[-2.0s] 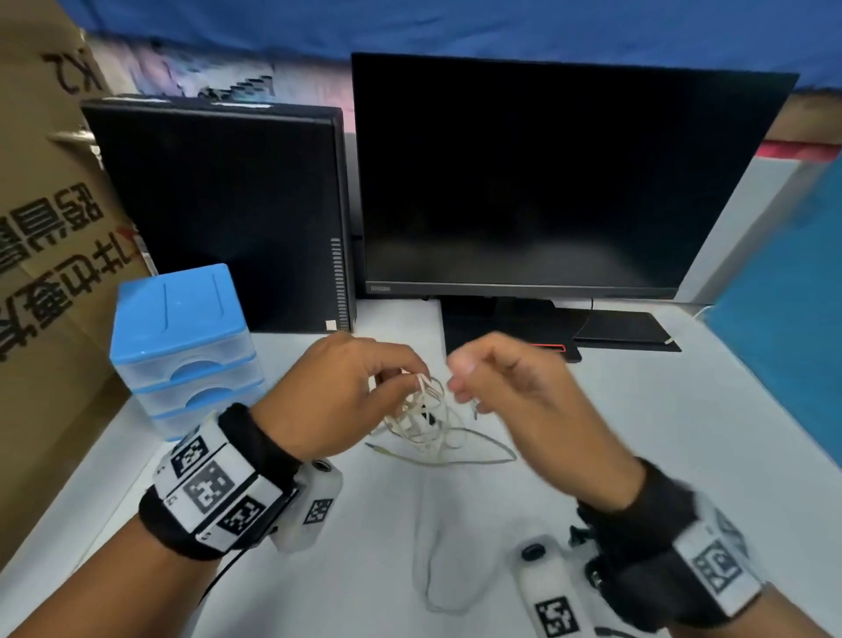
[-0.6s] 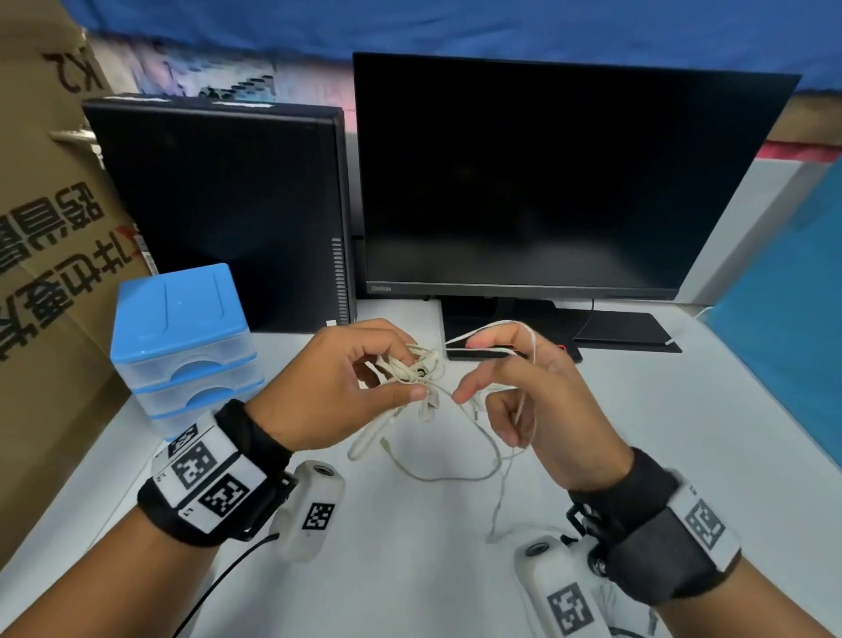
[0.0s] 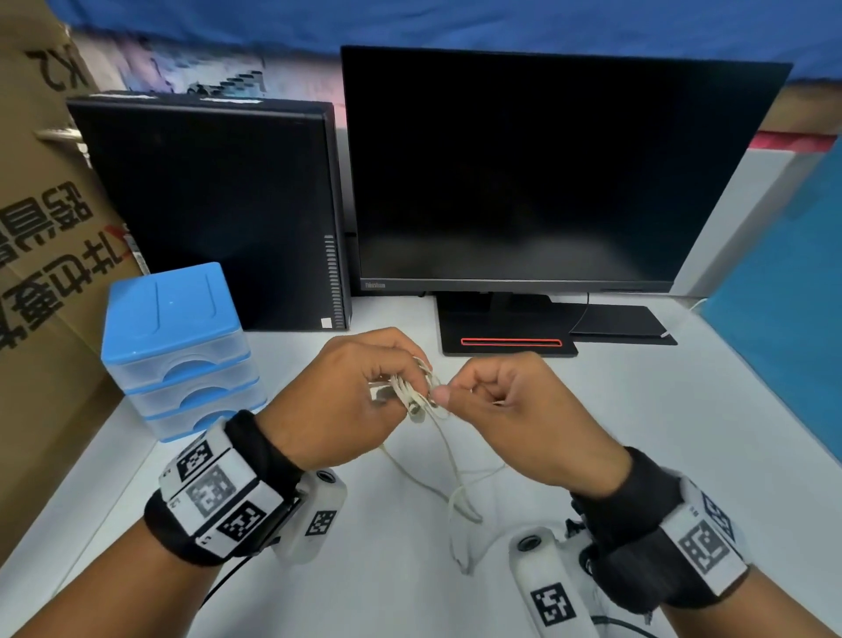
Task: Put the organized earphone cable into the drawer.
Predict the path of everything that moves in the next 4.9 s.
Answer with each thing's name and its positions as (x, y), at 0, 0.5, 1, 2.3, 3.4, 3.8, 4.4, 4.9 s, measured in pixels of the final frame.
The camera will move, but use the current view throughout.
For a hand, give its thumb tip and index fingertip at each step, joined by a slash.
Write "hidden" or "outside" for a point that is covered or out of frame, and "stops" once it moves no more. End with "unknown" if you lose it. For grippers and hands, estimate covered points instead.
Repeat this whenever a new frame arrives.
tangled white earphone cable: (421, 401) (429, 398) (433, 422) (421, 375) (430, 406) (429, 412) (415, 402) (438, 465)
left hand: (409, 397)/(433, 401) (414, 395)/(408, 404) (444, 432)/(436, 426) (398, 382)/(418, 355) (422, 402)/(449, 377) (417, 399)/(432, 383) (407, 348)/(412, 358) (403, 356)/(404, 352)
right hand: (430, 390)/(449, 417) (460, 360)/(460, 390) (448, 384)/(435, 403) (457, 365)/(458, 387) (444, 400)/(423, 381) (440, 401)/(435, 401) (427, 396)/(425, 404) (461, 433)/(449, 443)

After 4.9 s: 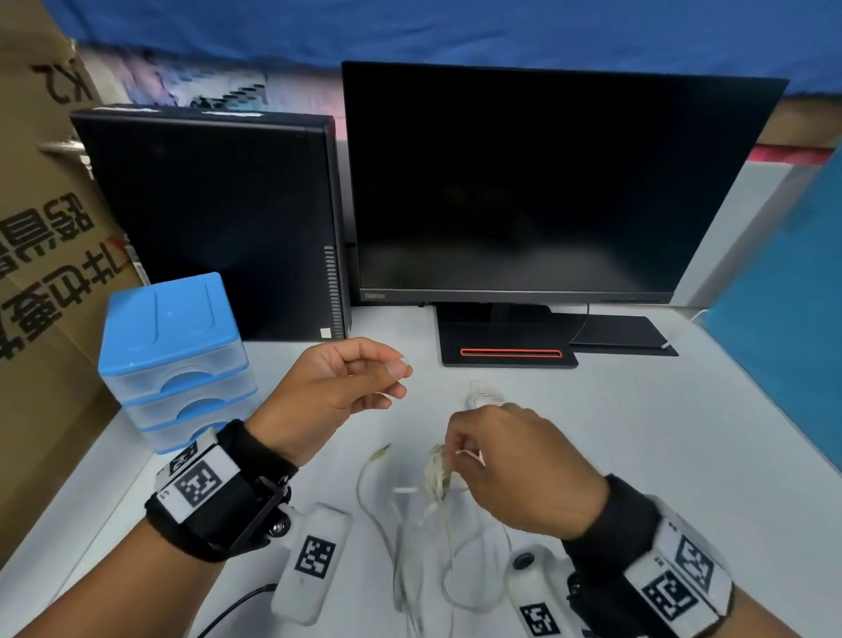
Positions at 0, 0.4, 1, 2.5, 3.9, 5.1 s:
tangled white earphone cable: (437, 480) (445, 474) (467, 490) (428, 519) (441, 565) (431, 573)
left hand: (402, 369)/(403, 365) (427, 395)/(422, 383) (424, 399)/(432, 379) (417, 494)/(410, 459) (420, 556)/(423, 524) (414, 583)/(419, 548)
right hand: (460, 448)/(448, 458) (469, 443)/(458, 453) (447, 386)/(451, 386) (423, 468)/(417, 469) (437, 531)/(427, 534) (437, 567)/(436, 582)

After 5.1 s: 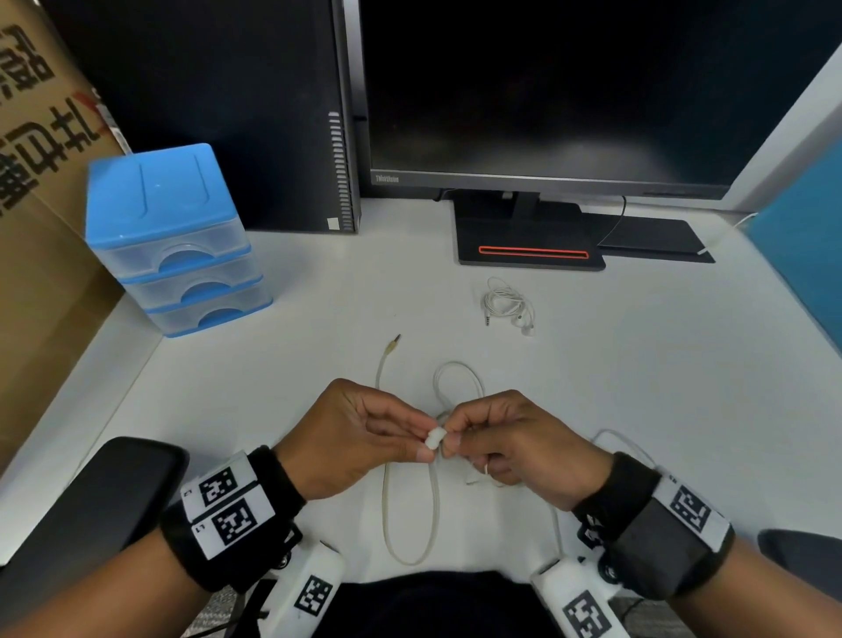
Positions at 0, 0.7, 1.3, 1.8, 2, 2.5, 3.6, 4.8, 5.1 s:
tangled white earphone cable: (445, 450) (444, 450) (441, 452) (441, 454) (440, 456) (452, 446) (442, 432) (453, 439) (455, 440)
left hand: (428, 458)/(434, 428) (424, 453)/(437, 423) (420, 459)/(435, 425) (420, 460)/(434, 428) (421, 462)/(434, 431) (427, 440)/(435, 401) (435, 415)/(437, 384) (428, 408)/(434, 384) (421, 397)/(438, 380)
right hand: (451, 446)/(451, 457) (445, 436)/(441, 450) (446, 442)/(441, 454) (440, 442)/(440, 456) (443, 446)/(439, 460) (448, 414)/(447, 431) (458, 416)/(469, 434) (448, 393)/(450, 416) (453, 392)/(452, 415)

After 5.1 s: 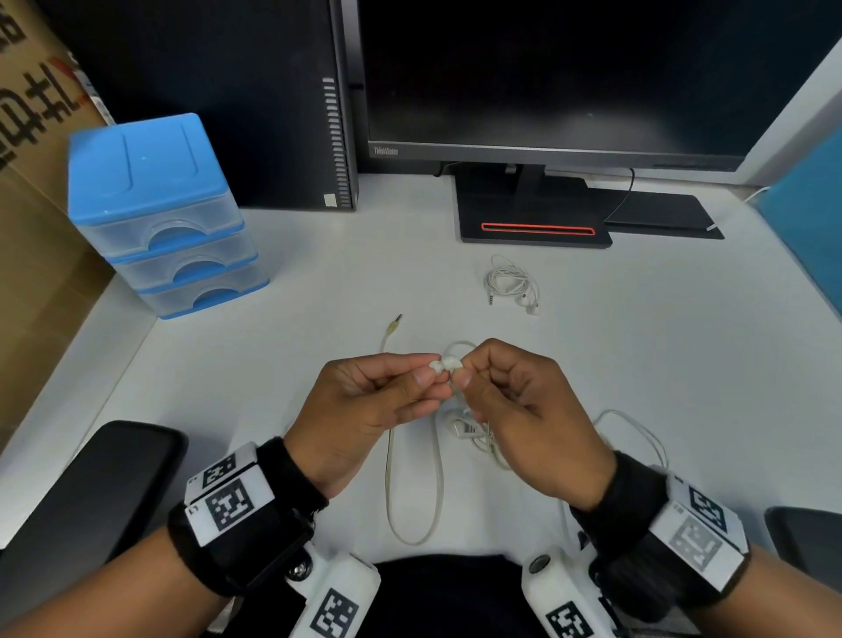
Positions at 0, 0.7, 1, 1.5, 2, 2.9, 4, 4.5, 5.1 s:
tangled white earphone cable: (460, 421) (461, 423) (459, 421) (468, 438) (467, 435) (597, 342) (411, 305) (397, 324) (370, 338)
left hand: (425, 378)/(443, 359) (431, 388)/(444, 371) (428, 389)/(440, 369) (429, 377)/(442, 358) (430, 368)/(445, 357) (237, 215)/(249, 211) (453, 181)/(463, 209) (435, 202)/(442, 235) (415, 247)/(424, 245)
right hand: (458, 372)/(457, 395) (457, 379)/(457, 400) (455, 381)/(454, 404) (462, 372)/(458, 396) (456, 369)/(455, 396) (669, 220)/(673, 178) (445, 300)/(448, 314) (500, 226)/(484, 282) (785, 102)/(798, 127)

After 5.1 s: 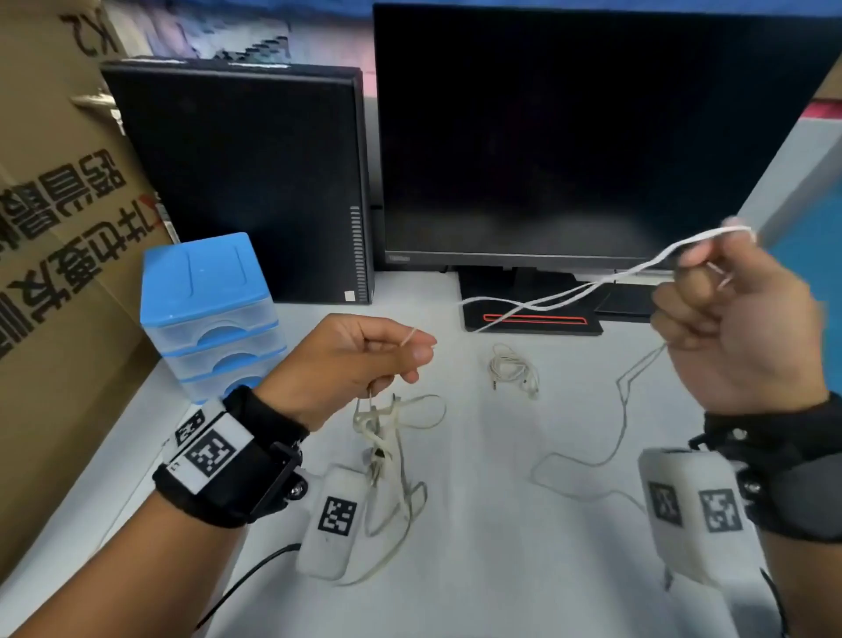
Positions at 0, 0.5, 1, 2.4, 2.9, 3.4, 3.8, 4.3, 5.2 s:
tangled white earphone cable: (388, 428) (404, 409) (437, 408) (452, 401) (449, 384) (443, 377) (433, 372) (438, 370) (457, 357)
left hand: (426, 351)/(433, 347) (406, 311)/(420, 315) (401, 297)/(409, 322) (461, 362)/(431, 378) (435, 362)/(451, 377) (432, 360)/(448, 377) (408, 337)/(425, 346) (427, 335)/(445, 352) (449, 360)/(444, 363)
right hand: (704, 244)/(711, 266) (512, 366)/(534, 432) (459, 381)/(464, 403) (474, 356)/(469, 371) (450, 402)/(462, 371) (455, 385)/(461, 365) (441, 404)/(443, 364) (452, 374)/(449, 381) (473, 358)/(494, 373)

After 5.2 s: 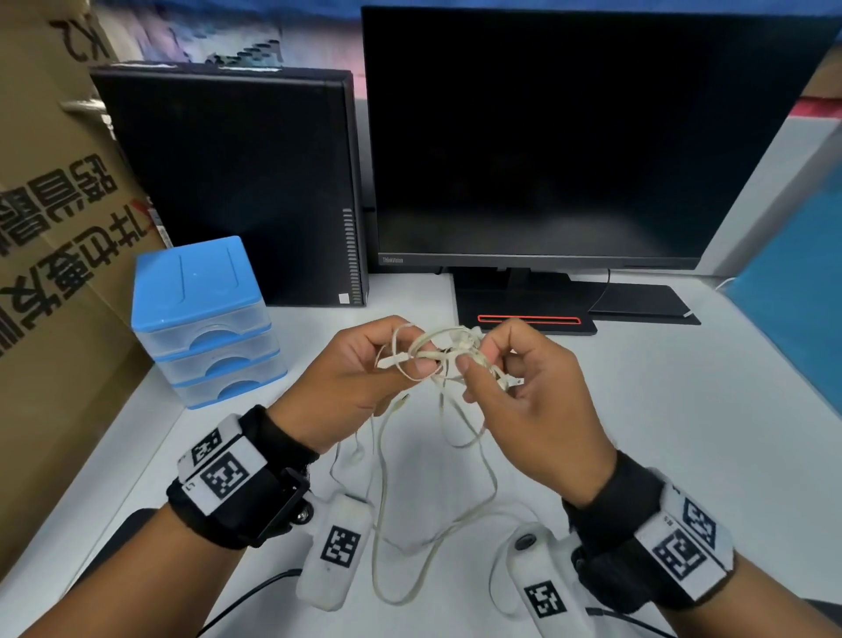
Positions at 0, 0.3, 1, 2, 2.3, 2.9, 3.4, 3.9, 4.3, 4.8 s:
tangled white earphone cable: (447, 358) (459, 362) (431, 373) (437, 364) (435, 352) (458, 369) (457, 368) (458, 377) (447, 378) (421, 409)
left hand: (439, 361)/(434, 364) (444, 379)/(437, 377) (427, 364)/(429, 368) (435, 349)/(432, 349) (428, 347)/(422, 346) (454, 362)/(448, 366) (445, 366)/(434, 369) (451, 378)/(437, 379) (424, 372)/(431, 374) (427, 352)/(425, 342)
right hand: (463, 358)/(484, 373) (465, 367)/(490, 386) (455, 380)/(438, 334) (449, 366)/(445, 340) (476, 339)/(456, 351) (491, 345)/(491, 349) (490, 340)/(483, 335) (479, 349)/(478, 357) (447, 388)/(441, 344) (405, 465)/(397, 374)

